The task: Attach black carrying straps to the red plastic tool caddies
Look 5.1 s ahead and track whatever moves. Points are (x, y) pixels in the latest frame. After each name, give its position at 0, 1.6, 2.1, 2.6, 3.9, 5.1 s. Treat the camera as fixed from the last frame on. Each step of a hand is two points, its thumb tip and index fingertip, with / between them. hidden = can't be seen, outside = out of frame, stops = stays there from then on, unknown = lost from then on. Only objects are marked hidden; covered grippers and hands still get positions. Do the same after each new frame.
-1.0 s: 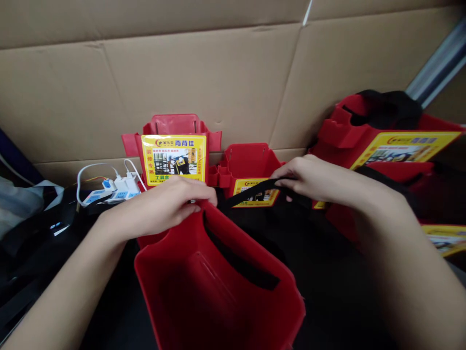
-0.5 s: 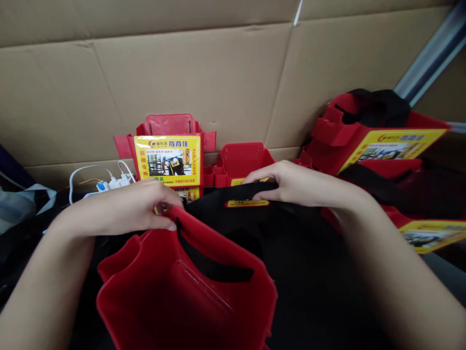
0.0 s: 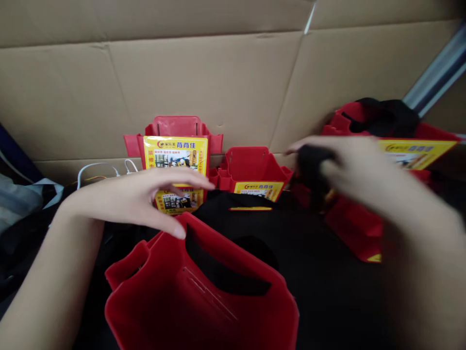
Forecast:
red plastic tool caddy: (200, 297) (211, 289) (210, 288) (233, 292) stops
black carrying strap: (244, 204) (242, 266) (231, 238) (225, 219) (228, 211) (227, 212)
left hand: (191, 220)/(214, 189) (215, 236)/(221, 223) (206, 247)/(193, 241) (216, 197)/(209, 214) (208, 193)/(223, 172) (225, 190)/(219, 192)

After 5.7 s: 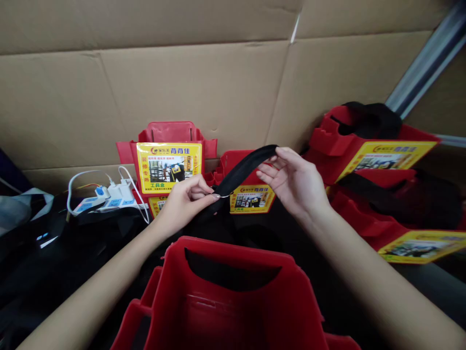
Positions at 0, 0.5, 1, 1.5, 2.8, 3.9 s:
black carrying strap: (224, 199) (229, 209) (226, 208) (229, 208) (219, 201) (220, 215)
left hand: (218, 197)/(208, 196) (222, 204)/(216, 201) (216, 205)/(217, 206) (217, 204)/(218, 204) (207, 199)/(207, 195) (215, 207)/(218, 206)
right hand: (276, 149)/(279, 155) (229, 200)/(225, 201) (226, 198)/(233, 196) (223, 197)/(216, 196) (229, 184)/(232, 182) (225, 206)/(230, 219)

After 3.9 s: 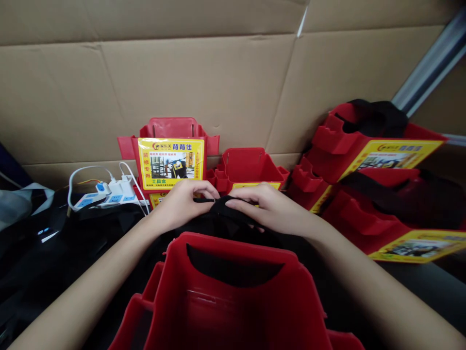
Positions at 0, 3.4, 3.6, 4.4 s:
red plastic tool caddy: (233, 301) (233, 301) (233, 321) (246, 315)
black carrying strap: (222, 212) (255, 307) (251, 318) (273, 270)
left hand: (217, 204)/(220, 202) (155, 244)/(162, 237) unknown
right hand: (227, 202)/(233, 216) (298, 245)/(259, 234) (300, 258)/(261, 252) (319, 185)/(308, 188)

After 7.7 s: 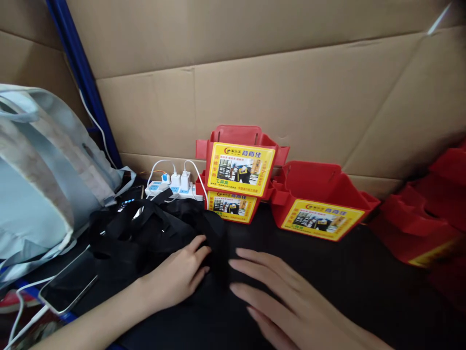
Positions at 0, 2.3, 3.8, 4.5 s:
pile of black straps: (149, 238) (161, 265) (168, 270) (153, 262)
right hand: (262, 304)/(232, 290) (224, 267)/(233, 281) (219, 290)/(208, 275) (243, 277)/(225, 260)

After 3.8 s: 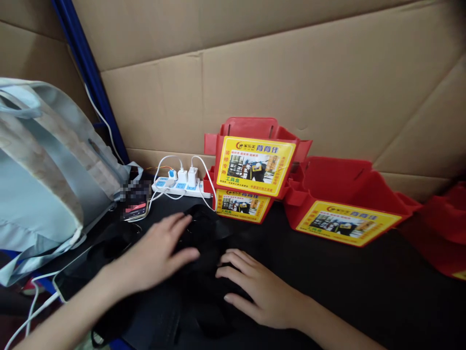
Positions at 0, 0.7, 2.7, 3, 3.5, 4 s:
black carrying strap: hidden (169, 235) (284, 174) (283, 154) (279, 165) (344, 180)
pile of black straps: (175, 272) (159, 261) (184, 271) stops
left hand: (187, 244)/(187, 213) (157, 224)/(165, 217) unknown
right hand: (228, 296)/(216, 278) (255, 283)/(235, 263) (438, 156)/(411, 160) (463, 147)/(438, 148) (389, 188)/(378, 180) (376, 185)/(379, 197)

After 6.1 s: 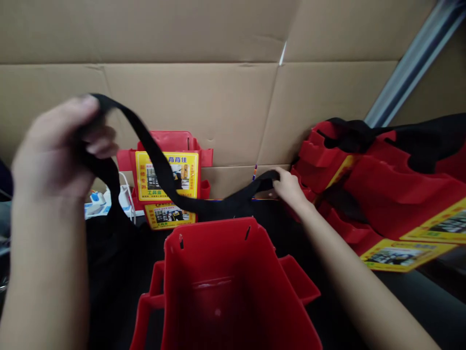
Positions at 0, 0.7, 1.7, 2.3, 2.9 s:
red plastic tool caddy: (226, 287) (226, 287) (226, 287) (197, 280) (199, 285)
black carrying strap: (178, 197) (225, 189) (234, 201) (244, 195) (243, 200)
left hand: (99, 109)/(88, 129) (195, 195)/(185, 203) (220, 211)/(213, 215) (188, 223)/(198, 230) (191, 225)/(189, 233)
right hand: (265, 180)/(264, 172) (261, 186)/(267, 189) (236, 208)/(229, 215) (234, 214)/(233, 225) (232, 227)/(229, 231)

